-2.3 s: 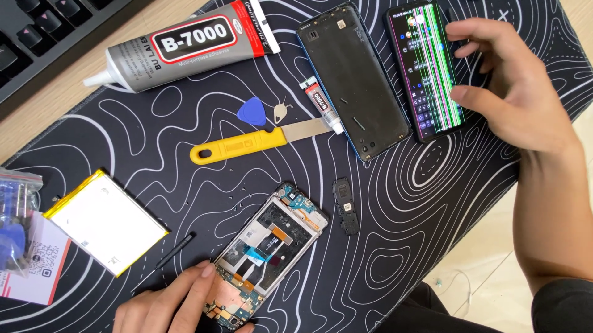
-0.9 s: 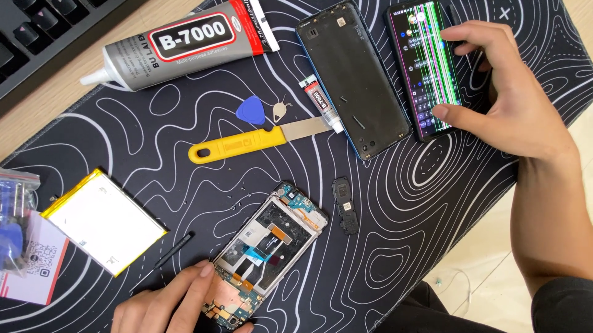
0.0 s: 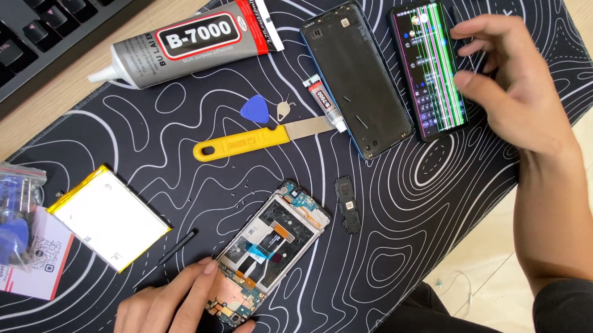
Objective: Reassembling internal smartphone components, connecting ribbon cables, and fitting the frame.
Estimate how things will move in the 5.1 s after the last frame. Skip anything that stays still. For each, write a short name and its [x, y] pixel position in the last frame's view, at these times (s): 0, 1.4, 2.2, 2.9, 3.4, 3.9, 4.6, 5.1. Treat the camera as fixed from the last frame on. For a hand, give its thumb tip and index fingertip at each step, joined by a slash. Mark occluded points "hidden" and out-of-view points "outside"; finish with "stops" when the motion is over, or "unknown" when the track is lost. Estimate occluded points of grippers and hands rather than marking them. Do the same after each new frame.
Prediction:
opened smartphone chassis: [266, 254] [262, 254] [264, 256] [260, 261] [244, 270] [231, 256] [226, 253] [222, 251]
blue protective film: [258, 253] [258, 253] [258, 253] [258, 253] [258, 253] [258, 253] [258, 253] [248, 243]
left hand: [254, 319]/[211, 267] [256, 325]/[211, 265] [255, 320]/[209, 265] [248, 327]/[218, 274] [219, 325]/[205, 280] [221, 315]/[198, 277] [214, 312]/[195, 273] [202, 310]/[194, 269]
right hand: [459, 78]/[462, 32] [458, 109]/[462, 64] [443, 119]/[458, 78] [423, 89]/[464, 30] [290, 252]/[260, 241] [265, 272]/[240, 238] [249, 260]/[230, 242] [244, 249]/[232, 230]

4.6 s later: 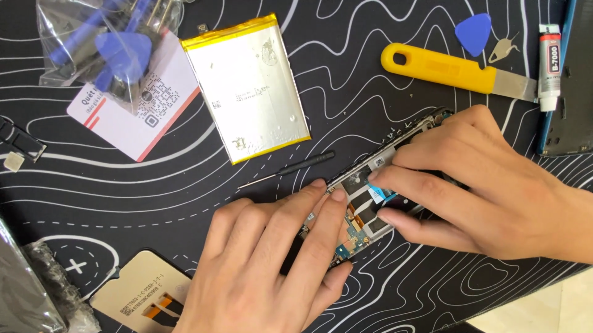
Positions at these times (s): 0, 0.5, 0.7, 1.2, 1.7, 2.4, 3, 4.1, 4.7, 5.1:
opened smartphone chassis: [378, 190] [379, 191] [381, 192] [385, 192] [388, 191] [376, 196] [355, 207] [365, 187] [368, 186] [356, 179]
blue protective film: [380, 192] [376, 189] [379, 190] [377, 192] [386, 198] [381, 192] hidden [405, 205] [436, 241] [451, 234]
left hand: [352, 253]/[342, 197] [343, 245]/[339, 193] [340, 240]/[340, 190] [330, 220]/[341, 195] [325, 239]/[339, 190] [336, 245]/[364, 190] [343, 254]/[374, 195] [337, 248]/[369, 191] [336, 247]/[370, 193] [321, 236]/[350, 189]
right hand: [383, 209]/[381, 178] [383, 194]/[385, 166] [383, 180]/[382, 163] [379, 166]/[388, 172] [392, 175]/[400, 181] [391, 186]/[375, 169] [391, 178]/[392, 175] [432, 206]/[430, 205] [449, 225]/[443, 224] [460, 211]/[464, 232]

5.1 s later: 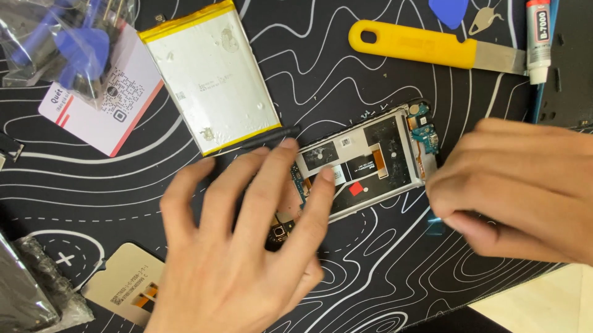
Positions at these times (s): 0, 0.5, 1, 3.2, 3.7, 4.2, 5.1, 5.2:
opened smartphone chassis: [347, 169] [332, 156] [337, 170] [327, 179] [327, 179] [327, 179] [348, 181] [350, 180]
blue protective film: [435, 223] [414, 213] hidden hidden hidden hidden hidden hidden
left hand: [298, 229]/[324, 179] [342, 203]/[347, 189] [337, 227]/[283, 144] unknown
right hand: [444, 199]/[450, 221] [421, 189]/[405, 199] [362, 197]/[356, 190] [560, 37]/[567, 43] unknown

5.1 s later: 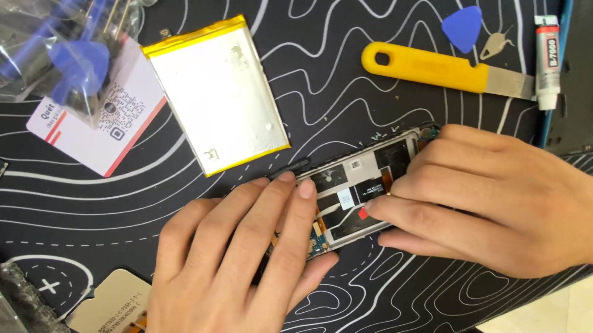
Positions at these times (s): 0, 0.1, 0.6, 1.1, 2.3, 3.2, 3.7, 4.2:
opened smartphone chassis: [350, 196] [352, 196] [352, 196] [352, 193] [351, 191] [318, 196] [316, 193] [333, 186]
left hand: [339, 253]/[309, 188] [334, 249]/[308, 184] [326, 244]/[308, 179] [322, 239]/[309, 176] [324, 235]/[307, 172] [332, 243]/[280, 176] [338, 238]/[288, 171] [342, 240]/[306, 170]
right hand: [379, 240]/[372, 204] [377, 232]/[370, 203] [376, 229]/[365, 200] [380, 223]/[372, 200] [386, 221]/[382, 214] [385, 205]/[378, 207] [376, 196]/[383, 204] [372, 179]/[361, 169]

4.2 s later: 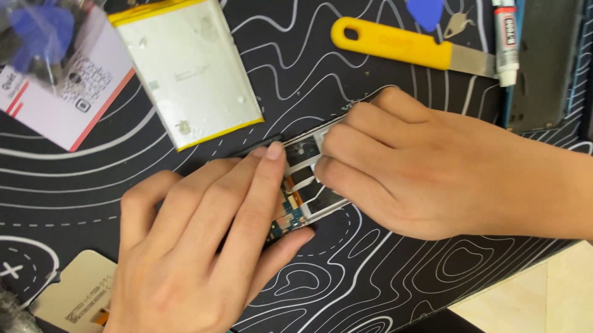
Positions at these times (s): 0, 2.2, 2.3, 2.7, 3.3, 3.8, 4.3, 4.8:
opened smartphone chassis: [310, 176] [320, 189] [317, 193] [327, 192] [330, 208] [328, 204] stops
left hand: [313, 220]/[275, 151] [289, 241]/[269, 179] [290, 240]/[262, 186] [300, 240]/[267, 195] [302, 255]/[278, 198] [305, 254]/[279, 195] [114, 286]/[51, 254] outside

